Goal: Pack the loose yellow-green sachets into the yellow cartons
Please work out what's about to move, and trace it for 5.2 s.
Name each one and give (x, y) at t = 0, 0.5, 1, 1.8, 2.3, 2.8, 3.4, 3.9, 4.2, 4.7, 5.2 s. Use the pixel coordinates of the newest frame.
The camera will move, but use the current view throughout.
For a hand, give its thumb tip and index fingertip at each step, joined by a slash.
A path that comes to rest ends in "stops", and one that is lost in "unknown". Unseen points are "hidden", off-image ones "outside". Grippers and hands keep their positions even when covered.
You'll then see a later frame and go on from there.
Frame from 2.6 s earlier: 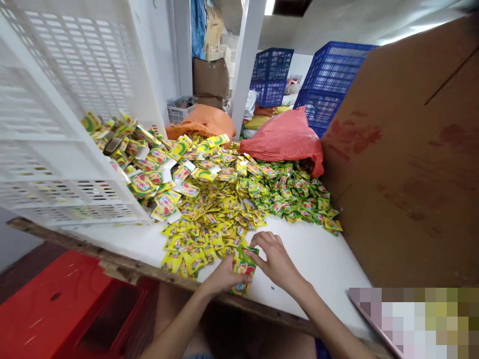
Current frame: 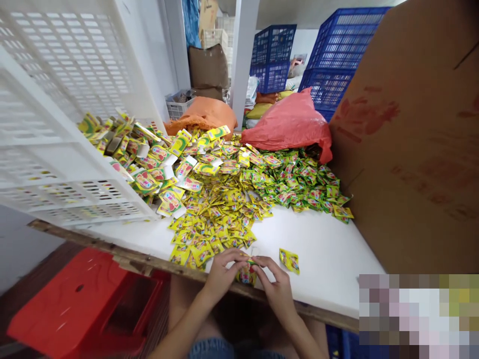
yellow carton: (247, 272) (309, 297) hidden hidden hidden hidden hidden hidden hidden hidden hidden
yellow carton: (171, 202) (171, 202) (172, 195) (182, 202) (181, 200) (230, 258) (212, 254) (211, 257) (212, 257) (230, 258) (235, 261)
handful of green sachets: hidden hidden hidden (294, 193) (285, 232) (295, 244) stops
small bunch of yellow-green sachets: hidden hidden hidden hidden hidden hidden (267, 233) (229, 239) (228, 243) (249, 246) (259, 246)
left hand: (246, 262)/(249, 260) (221, 243)/(224, 225) (185, 207)/(189, 199) (197, 203)/(184, 196) (194, 198)/(187, 197) (241, 251)/(237, 242) (213, 243)/(216, 237) (212, 245)/(212, 239) (218, 246)/(215, 241) (240, 255)/(236, 244) (244, 259)/(243, 251)
right hand: (258, 267)/(253, 262) (289, 279)/(286, 269) (291, 271)/(286, 264) (279, 193)/(285, 186) (273, 234)/(272, 222) (245, 258)/(239, 260) (270, 231)/(273, 233) (229, 240)/(232, 232) (226, 243)/(227, 238) (247, 250)/(250, 239) (261, 248)/(261, 238)

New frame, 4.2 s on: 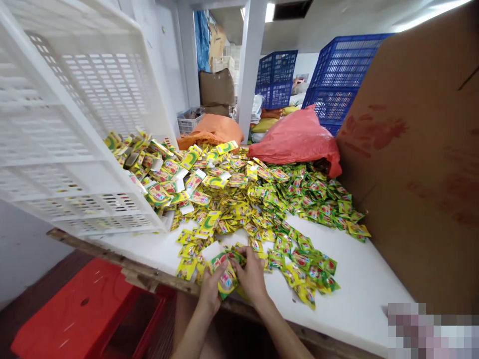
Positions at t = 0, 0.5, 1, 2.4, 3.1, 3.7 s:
yellow carton: (223, 273) (243, 276) (248, 279) (258, 278) (259, 287) (256, 287)
small bunch of yellow-green sachets: (238, 258) (261, 263) (272, 264) hidden hidden hidden
left hand: (229, 262)/(225, 256) (252, 272)/(247, 260) (257, 278)/(255, 269) (260, 279)/(253, 256) (256, 277)/(260, 275) (258, 271)/(258, 272)
right hand: (236, 259)/(237, 253) (259, 268)/(261, 256) (274, 265)/(273, 255) (271, 280)/(271, 268) (263, 281)/(259, 276) (265, 277)/(260, 274)

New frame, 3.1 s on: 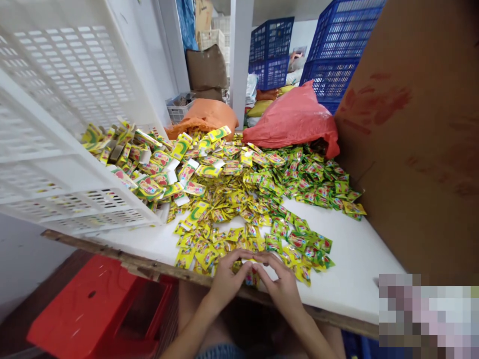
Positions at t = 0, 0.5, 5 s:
right hand: (258, 266)/(254, 261) (260, 262)/(256, 260) outside

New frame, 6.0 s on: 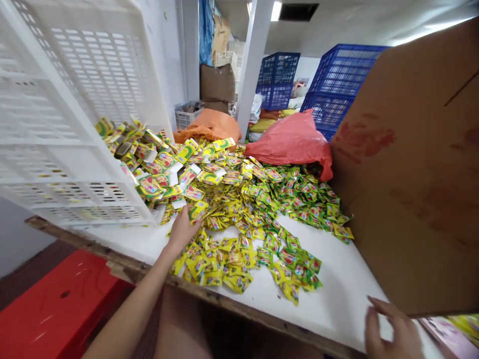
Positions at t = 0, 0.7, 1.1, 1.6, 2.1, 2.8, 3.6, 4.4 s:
yellow carton: (196, 211) (223, 268) (221, 271) (238, 275) (241, 274) (244, 280) stops
small bunch of yellow-green sachets: hidden hidden (286, 276) (265, 256) (267, 260) (246, 264) hidden hidden
left hand: (204, 220)/(200, 208) (233, 267)/(237, 261) (229, 262)/(230, 255) (249, 268)/(248, 264) (253, 272)/(251, 265) (257, 284)/(258, 275) (253, 273)/(247, 261) (244, 266)/(247, 266)

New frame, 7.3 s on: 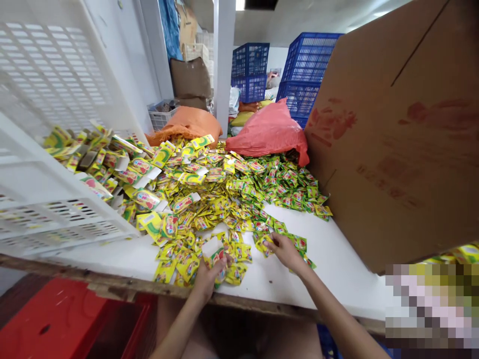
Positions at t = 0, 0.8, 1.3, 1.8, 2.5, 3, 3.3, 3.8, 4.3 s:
yellow carton: (217, 259) (218, 259) (218, 258) (227, 267) (218, 264) (226, 266) (227, 267) (229, 266) (232, 267)
small bunch of yellow-green sachets: (265, 242) (263, 238) (258, 242) (245, 252) (237, 257) (231, 252) (231, 255) (236, 249) (240, 259)
left hand: (225, 258)/(224, 249) (227, 257)/(225, 250) (229, 260)/(228, 252) (234, 268)/(235, 254) (229, 266)/(225, 253) (239, 274)/(233, 257) (241, 275)/(237, 258) (243, 279)/(240, 259) (245, 282)/(242, 265)
right hand: (264, 242)/(272, 247) (264, 238)/(270, 236) (263, 249)/(258, 242) (244, 254)/(242, 249) (236, 255)/(236, 256) (234, 255)/(228, 252) (235, 258)/(230, 258) (237, 248)/(236, 245) (241, 259)/(239, 258)

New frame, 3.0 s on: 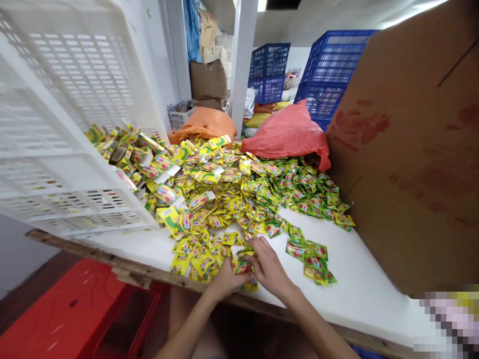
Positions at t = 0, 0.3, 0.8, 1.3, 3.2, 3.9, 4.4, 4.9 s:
pink-cased smartphone: hidden hidden hidden hidden outside outside (476, 302) hidden
small bunch of yellow-green sachets: (247, 251) (247, 254) (251, 249) (255, 259) hidden hidden hidden hidden
left hand: (254, 274)/(246, 257) (256, 276)/(251, 259) (257, 280)/(254, 259) (259, 282)/(255, 266) (257, 268)/(251, 256) stops
right hand: (250, 254)/(243, 251) (251, 257)/(246, 257) (252, 248)/(251, 245) (257, 260)/(254, 258) outside outside outside/(477, 289) unknown

